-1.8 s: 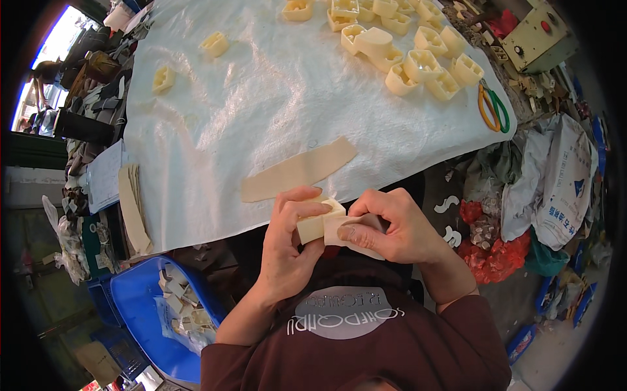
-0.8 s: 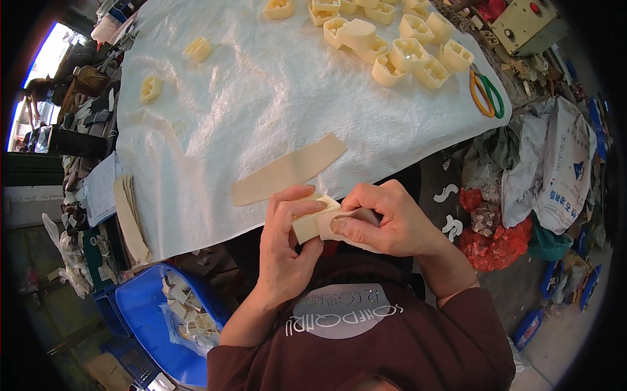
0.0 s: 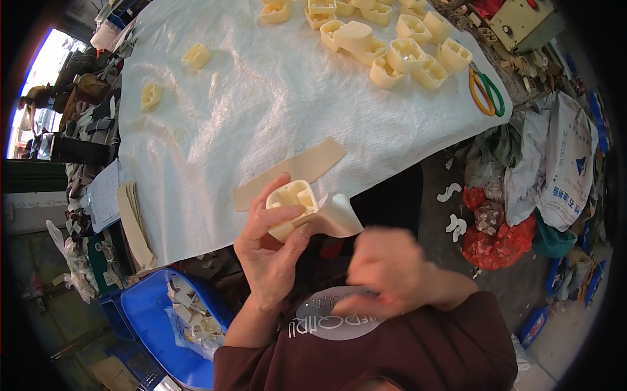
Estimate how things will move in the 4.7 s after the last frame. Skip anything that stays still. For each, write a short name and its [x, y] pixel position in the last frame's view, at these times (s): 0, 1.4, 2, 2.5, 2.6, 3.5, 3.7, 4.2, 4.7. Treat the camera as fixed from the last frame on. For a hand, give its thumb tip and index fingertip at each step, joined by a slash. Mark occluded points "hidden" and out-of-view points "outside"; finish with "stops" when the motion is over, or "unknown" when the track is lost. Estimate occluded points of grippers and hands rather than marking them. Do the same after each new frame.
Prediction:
cream plastic heel block: [292, 207] [319, 220] [319, 210] [328, 239] [328, 233] [335, 226] [348, 236] [345, 229] [326, 203]
beige covering strip: [333, 218] [379, 185] [380, 188] [361, 215] [362, 210] [345, 211] [356, 240] hidden hidden
left hand: [314, 232]/[304, 212] [342, 251]/[313, 238] [347, 239]/[300, 197] [334, 285]/[322, 233] [340, 277]/[321, 221] [356, 244]/[336, 205] [364, 265]/[346, 218] [341, 267]/[321, 166] [340, 233]/[304, 167]
right hand: [332, 301]/[347, 266] [354, 210]/[343, 188] [357, 207]/[351, 196] [356, 215]/[364, 206] [355, 212]/[364, 203] [359, 240]/[334, 176] [365, 253]/[320, 187] [361, 247]/[316, 182] [341, 207]/[321, 165]

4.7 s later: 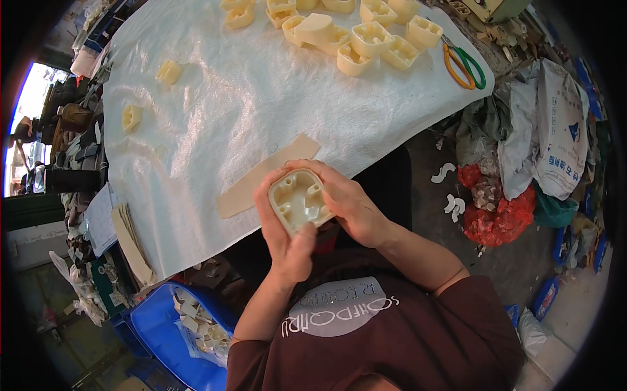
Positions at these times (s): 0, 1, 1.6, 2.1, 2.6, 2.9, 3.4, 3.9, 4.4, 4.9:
cream plastic heel block: [301, 201] [297, 212] [310, 227] [298, 213] [301, 206] [306, 204] [310, 182] [303, 201] [323, 224] [314, 209]
left hand: [316, 231]/[276, 168] [272, 205]/[291, 169] [249, 208]/[296, 164] [284, 195]/[281, 156] [311, 240]/[279, 168] [306, 231]/[279, 165] [295, 215]/[273, 161] [283, 205]/[286, 166] [323, 232]/[318, 181] [300, 199]/[305, 178]
right hand: [315, 205]/[293, 164] [302, 253]/[293, 180] [305, 187]/[298, 198] [325, 214]/[294, 176] [319, 205]/[291, 175] [326, 188]/[300, 169] [311, 221]/[309, 150] [322, 205]/[303, 165] [317, 192]/[302, 200] [329, 198]/[297, 181]

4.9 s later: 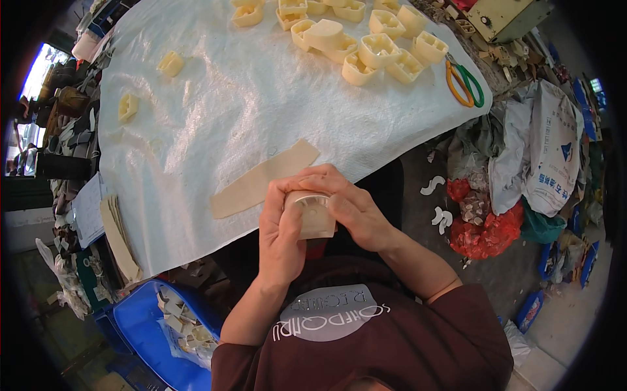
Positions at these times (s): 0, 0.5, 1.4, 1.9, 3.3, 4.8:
cream plastic heel block: [312, 215] [271, 222] [214, 259] [263, 239] [373, 142] [280, 170]
beige covering strip: hidden [279, 226] [217, 261] [266, 241] [374, 143] [280, 170]
green and orange scissors: [461, 80] [461, 80] [461, 80] [461, 80] [501, 138] [474, 72]
left hand: [299, 205]/[303, 184] [292, 225]/[242, 192] [234, 262]/[201, 248] [278, 247]/[255, 223] [371, 156]/[369, 133] [280, 191]/[297, 137]
right hand: [328, 205]/[296, 187] [321, 222]/[302, 176] [245, 254]/[231, 227] [296, 179]/[290, 182] [482, 145]/[476, 91] [449, 76]/[460, 57]

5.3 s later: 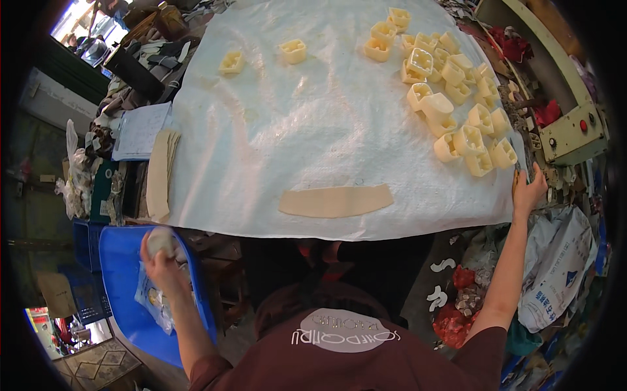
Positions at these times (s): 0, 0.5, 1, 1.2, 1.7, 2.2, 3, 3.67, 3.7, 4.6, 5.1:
green and orange scissors: [530, 166] [522, 185] stops
cream plastic heel block: [232, 63] [232, 63] [232, 63] hidden hidden hidden hidden [239, 56] [233, 55] [348, 145] [348, 145]
cream plastic heel block: [293, 52] [293, 52] [293, 52] [293, 52] [293, 52] [293, 52] [301, 55] [240, 38] [235, 35] [368, 136] [368, 136]
cream plastic heel block: [378, 49] [378, 49] [378, 49] [378, 49] [383, 53] [392, 49] [398, 45] [382, 92] [384, 99] [391, 162] [391, 162]
cream plastic heel block: [383, 33] [383, 33] [383, 33] hidden hidden hidden hidden [399, 85] [403, 90] [387, 114] [378, 128]
left hand: [164, 252]/[152, 233] [128, 261]/[115, 260] [252, 66]/[241, 45] [276, 62]/[263, 46] [236, 53]/[239, 49] [230, 35]/[230, 26] [287, 63]/[300, 45] [254, 44]/[251, 33] [245, 40]/[240, 30] [327, 169]/[344, 124] [328, 172]/[337, 129]
right hand: [524, 171]/[536, 164] [483, 96]/[508, 76] [363, 51]/[379, 11] [352, 46]/[375, 18] [377, 42]/[383, 30] [381, 41]/[383, 32] [386, 32]/[386, 28] [394, 97]/[378, 72] [397, 109]/[381, 84] [372, 139]/[369, 105] [365, 138]/[374, 105]

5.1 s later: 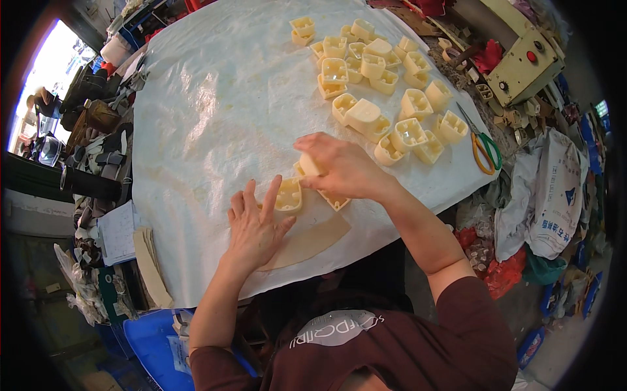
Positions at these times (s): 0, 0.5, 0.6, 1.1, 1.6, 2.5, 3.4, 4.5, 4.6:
cream plastic heel block: [312, 163] [353, 152] [369, 177] [380, 199] stops
cream plastic heel block: [363, 115] [363, 115] [363, 115] [363, 115] [330, 132] [262, 171] [214, 197] [224, 201] [224, 201]
cream plastic heel block: [378, 129] [378, 129] [378, 129] [378, 129] [378, 129] [378, 129] [378, 129] [406, 112] [423, 108]
cream plastic heel block: [409, 134] [409, 134] [409, 134] [409, 134] [405, 129] [413, 133] [247, 169] stops
cream plastic heel block: [389, 151] [389, 151] [389, 151] [389, 151] [389, 151] [389, 151] [362, 149] [354, 148] [354, 148]
left hand: [283, 221]/[275, 180] [285, 208]/[290, 172] [298, 207]/[306, 173] [357, 151]/[369, 108] [351, 134]/[371, 114] [269, 196]/[269, 148] [223, 195]/[203, 168] [349, 192]/[352, 168] [349, 190]/[352, 164]
right hand: [302, 181]/[300, 142] [340, 178]/[348, 130] [357, 205]/[360, 150] [387, 186]/[406, 138] [379, 158]/[387, 130] [390, 150]/[413, 132] [366, 173]/[372, 159] [406, 131]/[407, 114] [425, 128]/[424, 109]

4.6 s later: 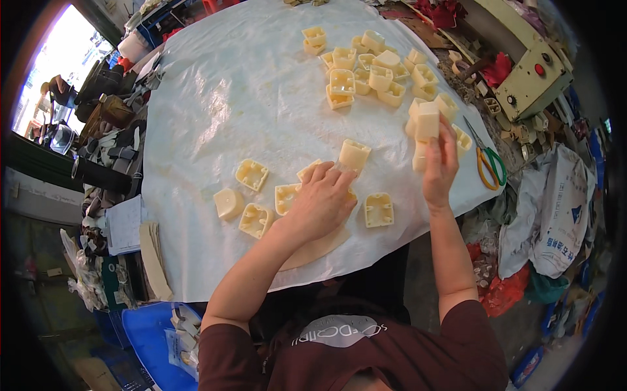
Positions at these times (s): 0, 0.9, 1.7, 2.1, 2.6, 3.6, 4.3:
cream plastic heel block: [425, 121] [338, 165] [317, 204] stops
cream plastic heel block: [432, 159] [432, 159] [432, 159] [432, 159] [432, 159] [462, 154] [277, 140]
cream plastic heel block: [459, 141] [459, 141] [459, 141] [459, 141] [453, 140] [484, 163] hidden
cream plastic heel block: [422, 116] [422, 116] [422, 116] [422, 116] [422, 116] [379, 97] [255, 193]
left hand: [349, 199]/[353, 174] [341, 193]/[334, 145] [230, 214]/[216, 188] [210, 209]/[198, 182] [356, 159]/[375, 122] [386, 130]/[376, 92] [268, 223]/[253, 188]
right hand: [426, 140]/[426, 121] [352, 184]/[339, 141] [307, 224]/[296, 171] [448, 152]/[474, 122] [440, 155]/[455, 126] [468, 158]/[479, 153] [281, 158]/[287, 133]

